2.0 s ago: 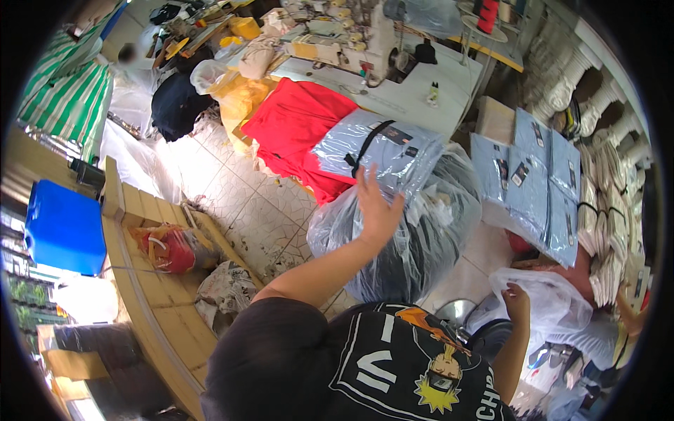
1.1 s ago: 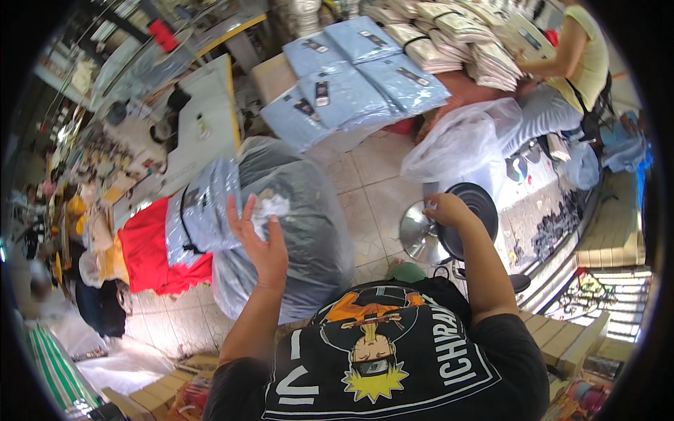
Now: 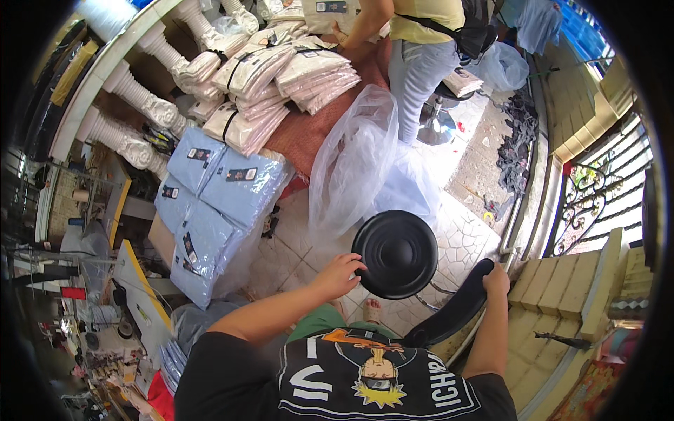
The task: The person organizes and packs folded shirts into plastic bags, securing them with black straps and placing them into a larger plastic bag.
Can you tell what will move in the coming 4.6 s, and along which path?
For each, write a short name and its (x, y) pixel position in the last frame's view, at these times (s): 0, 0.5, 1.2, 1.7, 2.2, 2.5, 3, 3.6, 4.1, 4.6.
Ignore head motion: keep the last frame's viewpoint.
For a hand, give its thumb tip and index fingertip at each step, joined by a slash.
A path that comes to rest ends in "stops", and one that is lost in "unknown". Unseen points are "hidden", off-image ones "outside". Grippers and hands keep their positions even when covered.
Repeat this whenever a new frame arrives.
large translucent white plastic bag: (369, 168) (370, 169) (372, 178) (423, 226) (420, 234) (378, 211) (399, 203) (423, 224) (352, 180) (388, 217)
left hand: (357, 278)/(363, 267) (329, 198)/(325, 184) (333, 170)/(336, 171) (343, 167)/(338, 118) (352, 163)/(355, 170) (346, 166)/(355, 174) (306, 144)/(295, 132) (395, 185)/(396, 188) (352, 119)/(360, 124) (374, 145)/(376, 156)
right hand: (489, 277)/(495, 267) (427, 228)/(446, 220) (387, 180)/(388, 184) (525, 245)/(521, 229) (494, 196)/(537, 202) (368, 207)/(395, 205) (506, 206)/(497, 197) (490, 229)/(499, 228) (378, 177)/(374, 177) (436, 192)/(478, 183)

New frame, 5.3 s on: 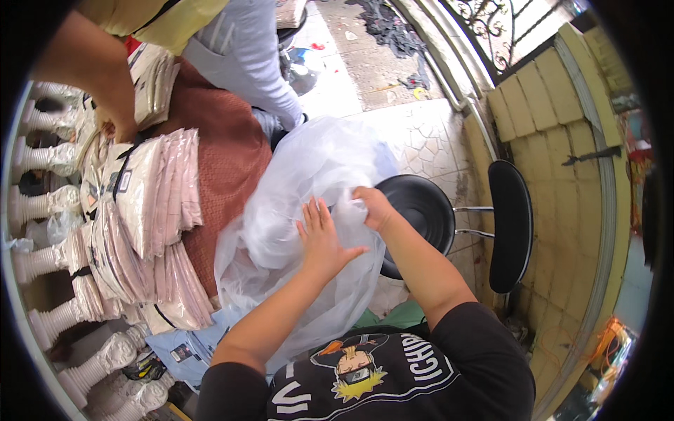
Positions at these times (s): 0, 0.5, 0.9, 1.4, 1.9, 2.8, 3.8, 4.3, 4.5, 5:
large translucent white plastic bag: (307, 226) (330, 201) (357, 187) (327, 184) (328, 147) (179, 155) (439, 264) (418, 225) (425, 226) (389, 172)
left hand: (355, 238)/(320, 200) (374, 184)/(359, 190) (350, 206)/(329, 172) (285, 186)/(278, 178) (234, 105)/(244, 93) unknown
right hand: (355, 196)/(346, 193) (348, 230)/(373, 196) (380, 185)/(381, 188) (376, 137)/(364, 140) (420, 73)/(397, 70) unknown

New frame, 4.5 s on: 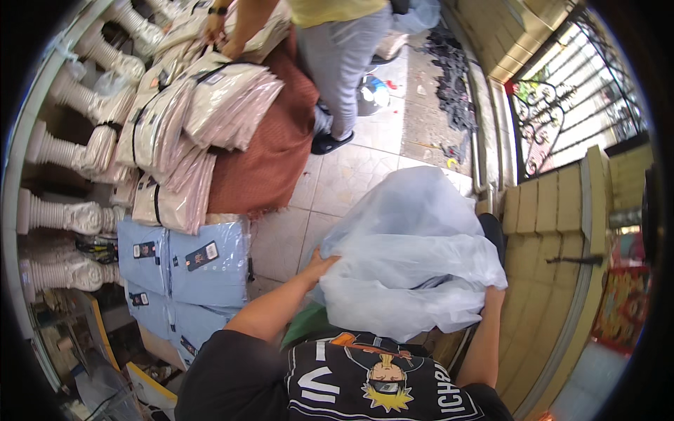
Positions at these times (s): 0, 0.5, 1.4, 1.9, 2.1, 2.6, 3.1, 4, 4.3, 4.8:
large translucent white plastic bag: (409, 258) (401, 197) (403, 163) (383, 163) stops
left hand: (338, 256)/(321, 247) (340, 186)/(330, 188) (314, 184)/(293, 186) (316, 283)/(301, 278) (360, 319)/(349, 314) (386, 382)/(373, 381) (364, 388)/(350, 373) (234, 362)/(229, 359) (211, 361)/(210, 359) (199, 361)/(203, 354)
right hand: (488, 286)/(493, 276) (491, 213)/(492, 209) (478, 149)/(483, 143) (433, 73)/(371, 22) (309, 264)/(265, 255) (310, 378)/(280, 375) (383, 308)/(361, 283) (261, 319)/(244, 312) (242, 342)/(219, 344) (231, 345)/(205, 351)

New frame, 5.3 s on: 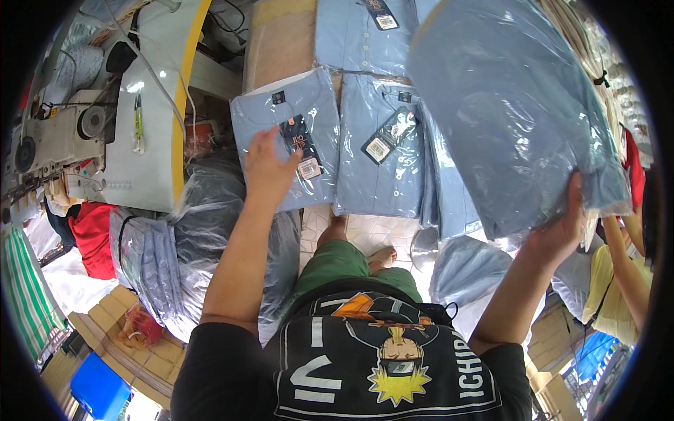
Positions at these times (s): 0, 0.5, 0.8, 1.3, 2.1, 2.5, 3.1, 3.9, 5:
large translucent white plastic bag: (476, 279) (476, 279) (476, 279) (476, 279) (476, 279) (476, 279) (476, 279) (476, 279) (495, 328)
packaged light blue shirt: (516, 116) (520, 136) (502, 135) (392, 148) (382, 151) stops
packaged light blue shirt: (286, 142) (286, 141) (286, 133) (289, 133) (274, 123) stops
packaged light blue shirt: (453, 200) (453, 200) (453, 200) (453, 200) (453, 200) (479, 177) (477, 172) (455, 144) (455, 144)
left hand: (292, 151)/(269, 125) (248, 141)/(242, 136) (243, 126)/(236, 116) (245, 125)/(238, 115) (332, 139)/(324, 108) (383, 219)/(412, 185) (368, 210)/(401, 185) (485, 304)/(509, 290) (532, 317)/(543, 308)
right hand: (575, 180)/(580, 162) (568, 192)/(573, 178) (552, 190)/(557, 176) (377, 221)/(374, 180) (453, 213)/(477, 191) (469, 228)/(457, 232) (468, 221)/(451, 223) (529, 381)/(527, 393) (464, 330)/(467, 325)

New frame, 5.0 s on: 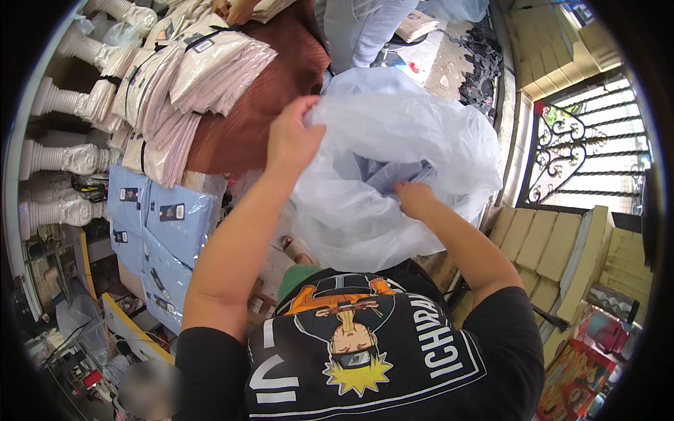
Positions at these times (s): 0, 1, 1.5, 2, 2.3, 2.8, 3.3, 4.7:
large translucent white plastic bag: (392, 168) (358, 178) stops
packaged light blue shirt: (395, 175) (291, 37) (151, 198) (127, 220) (128, 213) (208, 212) (178, 190) (137, 242)
left hand: (323, 133)/(318, 107) (241, 166)/(247, 131) (110, 236)/(108, 216) (82, 242)/(82, 217) (81, 235)/(81, 208) (164, 231)/(172, 217) (131, 260)/(130, 260) (134, 267)/(131, 265)
right hand: (402, 206)/(400, 197) outside (227, 169)/(221, 150) (195, 240)/(190, 208) (195, 238)/(192, 205) (205, 206)/(214, 176) (149, 186)/(171, 170) (146, 260)/(149, 259)

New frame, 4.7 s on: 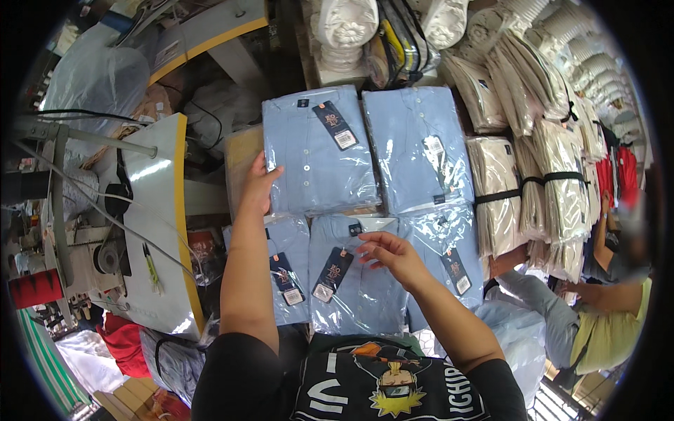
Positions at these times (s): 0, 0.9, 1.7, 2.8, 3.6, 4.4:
large translucent white plastic bag: (508, 342) (508, 342) (499, 372) (493, 391) stops
packaged light blue shirt: hidden hidden (486, 369) (555, 371) (515, 360) (519, 344)
left hand: (283, 168)/(272, 149) (444, 200)/(444, 174) (518, 375)/(523, 357) (551, 375)/(566, 351) (496, 352)/(494, 340) (423, 316)/(446, 289)
right hand: (369, 247)/(361, 239) (505, 324)/(510, 307) (479, 367)/(480, 362) (541, 398)/(552, 376) (530, 379)/(536, 360) (539, 368)/(545, 350)

